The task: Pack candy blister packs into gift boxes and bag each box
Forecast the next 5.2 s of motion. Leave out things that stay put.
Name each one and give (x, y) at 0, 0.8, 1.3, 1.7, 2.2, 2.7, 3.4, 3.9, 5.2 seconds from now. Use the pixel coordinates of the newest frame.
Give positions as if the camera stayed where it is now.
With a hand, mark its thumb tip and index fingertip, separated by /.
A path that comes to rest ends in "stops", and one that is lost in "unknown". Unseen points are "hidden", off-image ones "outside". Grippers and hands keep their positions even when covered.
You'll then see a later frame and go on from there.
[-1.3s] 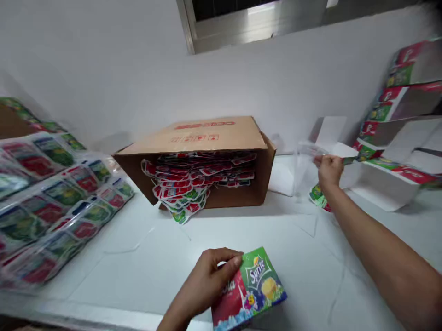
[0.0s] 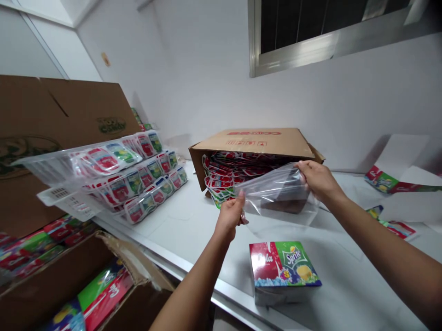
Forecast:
clear plastic bag: (278, 195) (269, 183) (266, 183) (263, 194) (259, 191) (260, 202) (253, 191) (270, 194) (261, 191)
left hand: (248, 192)/(248, 206) (247, 187)/(238, 175) (240, 175)/(239, 184) (232, 179)/(228, 183) (254, 187)/(253, 183) (245, 186)/(248, 187) (275, 205)/(270, 184) (259, 192)/(255, 181) (266, 204)/(269, 197)
right hand: (295, 161)/(294, 169) (300, 166)/(295, 167) (294, 165)/(291, 170) (281, 191)/(285, 197) (266, 173)/(261, 177) (270, 188)/(269, 194) (268, 177)/(264, 181) (274, 178)/(271, 183) (283, 201)/(280, 200)

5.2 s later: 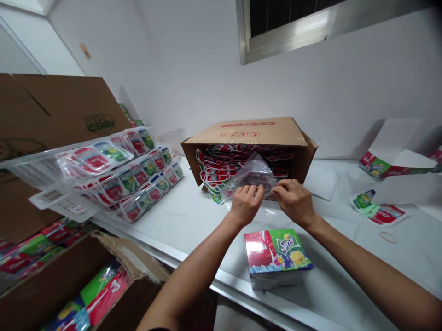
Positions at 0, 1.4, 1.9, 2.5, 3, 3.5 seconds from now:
clear plastic bag: (254, 182) (294, 265) (295, 289) (269, 236) (272, 227) (268, 225)
left hand: (259, 195)/(263, 188) (257, 286)/(241, 263) (263, 271)/(243, 235) (264, 278)/(248, 229) (264, 275)/(248, 226) (265, 274)/(249, 225)
right hand: (276, 191)/(273, 190) (315, 263)/(312, 243) (305, 271)/(294, 228) (299, 276)/(291, 237) (313, 245)/(305, 243) (304, 242)/(301, 236)

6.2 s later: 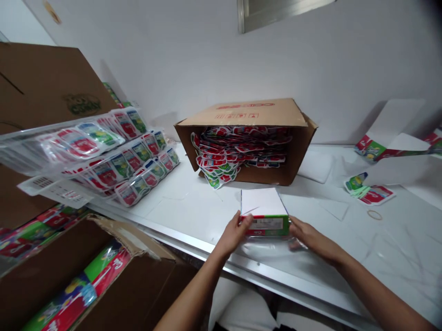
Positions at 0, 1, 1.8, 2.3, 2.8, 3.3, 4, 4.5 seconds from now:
left hand: (258, 222)/(252, 212) (252, 226)/(245, 216) (243, 263)/(246, 264) (237, 251)/(241, 269) (241, 249)/(241, 260) (228, 239)/(246, 231) (247, 240)/(258, 232) (248, 235)/(255, 223)
right hand: (286, 225)/(276, 214) (282, 229)/(287, 234) (245, 262)/(243, 263) (241, 270)/(241, 275) unknown

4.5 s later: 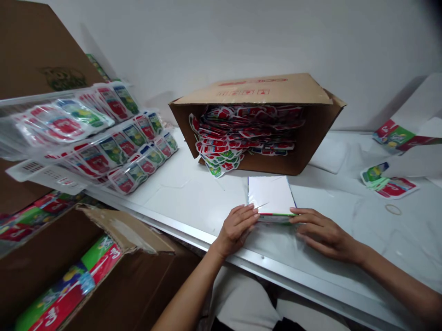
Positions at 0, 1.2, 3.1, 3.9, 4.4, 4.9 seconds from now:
closed Cola/Sprite gift box: (271, 199) (271, 203) (274, 208) (132, 329) outside outside
clear plastic bag: (273, 221) (272, 214) (274, 215) outside outside outside
left hand: (252, 229)/(261, 218) (246, 211)/(246, 203) (249, 199)/(254, 197) unknown
right hand: (303, 235)/(297, 237) (305, 210)/(301, 212) (293, 206)/(287, 200) (25, 282)/(44, 262) (97, 291)/(106, 270) (99, 291)/(109, 274)

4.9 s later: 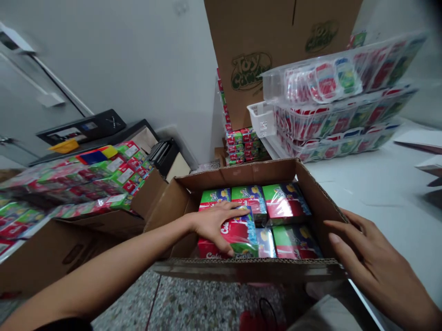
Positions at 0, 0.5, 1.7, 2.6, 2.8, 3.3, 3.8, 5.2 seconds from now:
closed Cola/Sprite gift box: (228, 235) (296, 239) hidden hidden hidden hidden hidden hidden
clear plastic bag: (228, 235) (296, 239) hidden hidden hidden hidden hidden hidden
left hand: (230, 257)/(249, 209) (306, 263)/(311, 220) unknown

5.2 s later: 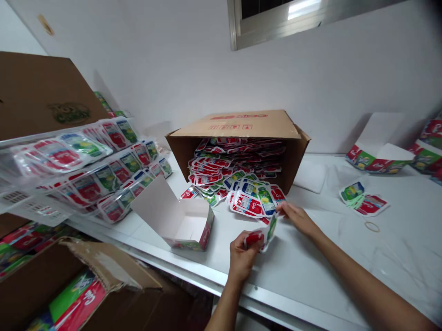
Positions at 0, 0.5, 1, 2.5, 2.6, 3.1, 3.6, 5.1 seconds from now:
stack of candy blister packs: (261, 236) (270, 247) (275, 264) (265, 255) (265, 253) (269, 260) (267, 260) (263, 254)
left hand: (264, 240)/(261, 238) (264, 250)/(263, 250) (266, 265)/(262, 258) (258, 259)/(253, 253) (258, 259)/(253, 254) (261, 265)/(255, 255) (260, 266)/(241, 233) (258, 261)/(251, 243)

